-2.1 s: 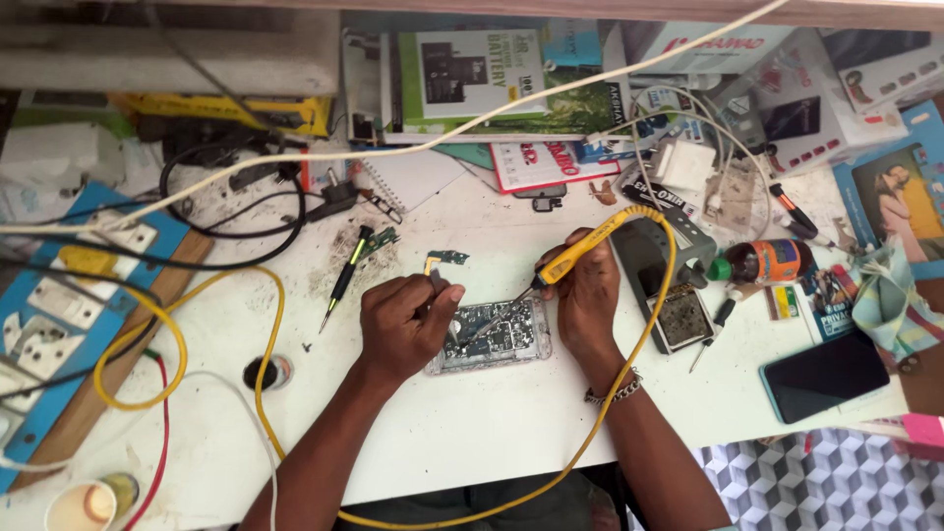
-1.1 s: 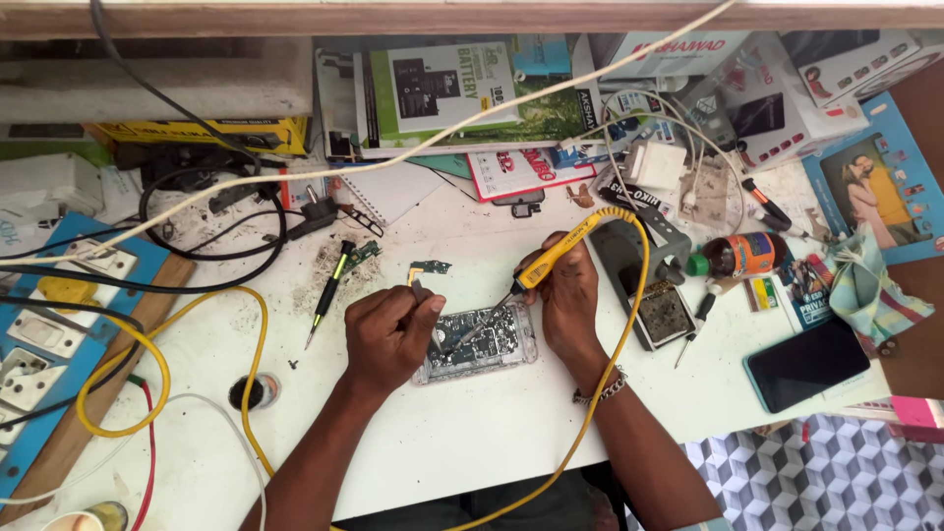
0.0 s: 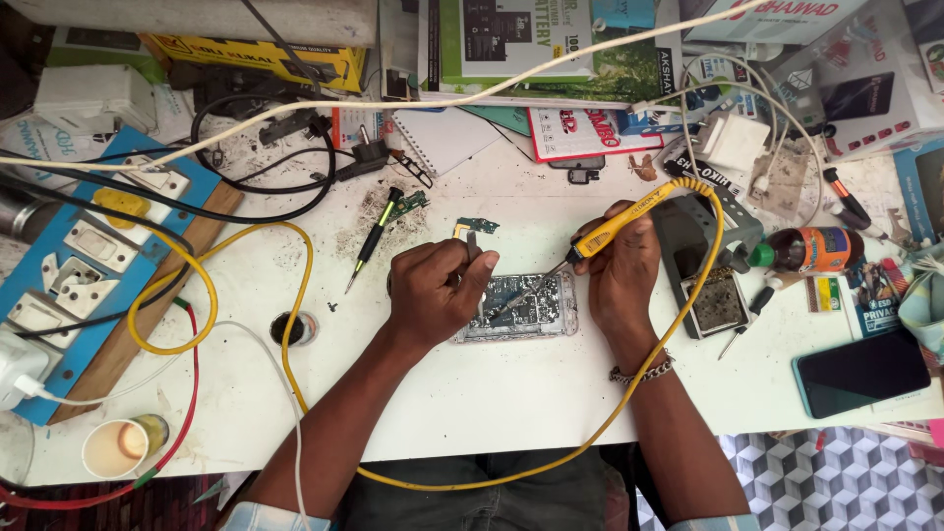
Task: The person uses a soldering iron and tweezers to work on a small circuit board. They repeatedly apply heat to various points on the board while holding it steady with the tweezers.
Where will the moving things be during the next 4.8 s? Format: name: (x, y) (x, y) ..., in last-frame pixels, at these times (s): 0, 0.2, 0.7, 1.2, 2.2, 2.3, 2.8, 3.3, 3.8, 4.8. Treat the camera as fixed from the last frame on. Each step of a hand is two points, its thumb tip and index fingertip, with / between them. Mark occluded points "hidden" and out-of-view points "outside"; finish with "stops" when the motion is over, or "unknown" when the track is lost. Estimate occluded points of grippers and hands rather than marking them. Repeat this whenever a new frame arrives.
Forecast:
left hand: (491, 254)/(464, 280) (495, 252)/(465, 280) (495, 250)/(463, 280) (499, 252)/(465, 280) (491, 250)/(470, 265) (491, 249)/(469, 267) (491, 246)/(463, 274) (490, 245)/(464, 272) (493, 251)/(477, 264) (496, 257)/(474, 265)

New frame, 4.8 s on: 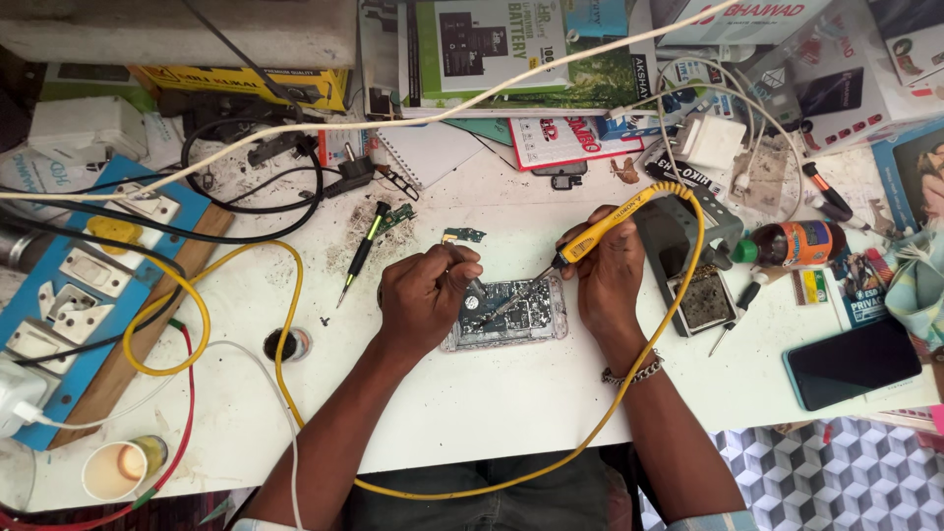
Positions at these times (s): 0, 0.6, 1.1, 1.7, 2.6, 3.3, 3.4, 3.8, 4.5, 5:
right hand: (633, 221)/(592, 222) (633, 221)/(594, 222) (634, 222)/(593, 221) (632, 222)/(591, 222) (633, 225)/(591, 222) (629, 224)/(589, 223) (628, 224)/(590, 223) (626, 224)/(591, 223) (618, 232)/(585, 223) (613, 235)/(584, 223)

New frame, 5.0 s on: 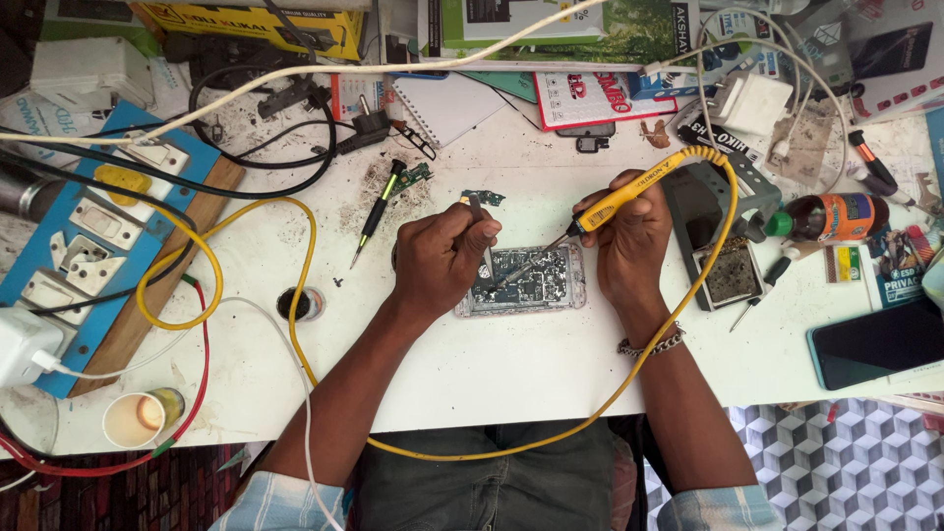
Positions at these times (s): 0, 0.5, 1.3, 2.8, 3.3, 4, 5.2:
left hand: (498, 228)/(486, 236) (499, 227)/(489, 230) (499, 227)/(486, 236) (498, 227)/(488, 234) (498, 223)/(486, 231) (495, 223)/(479, 240) (492, 216)/(463, 250)

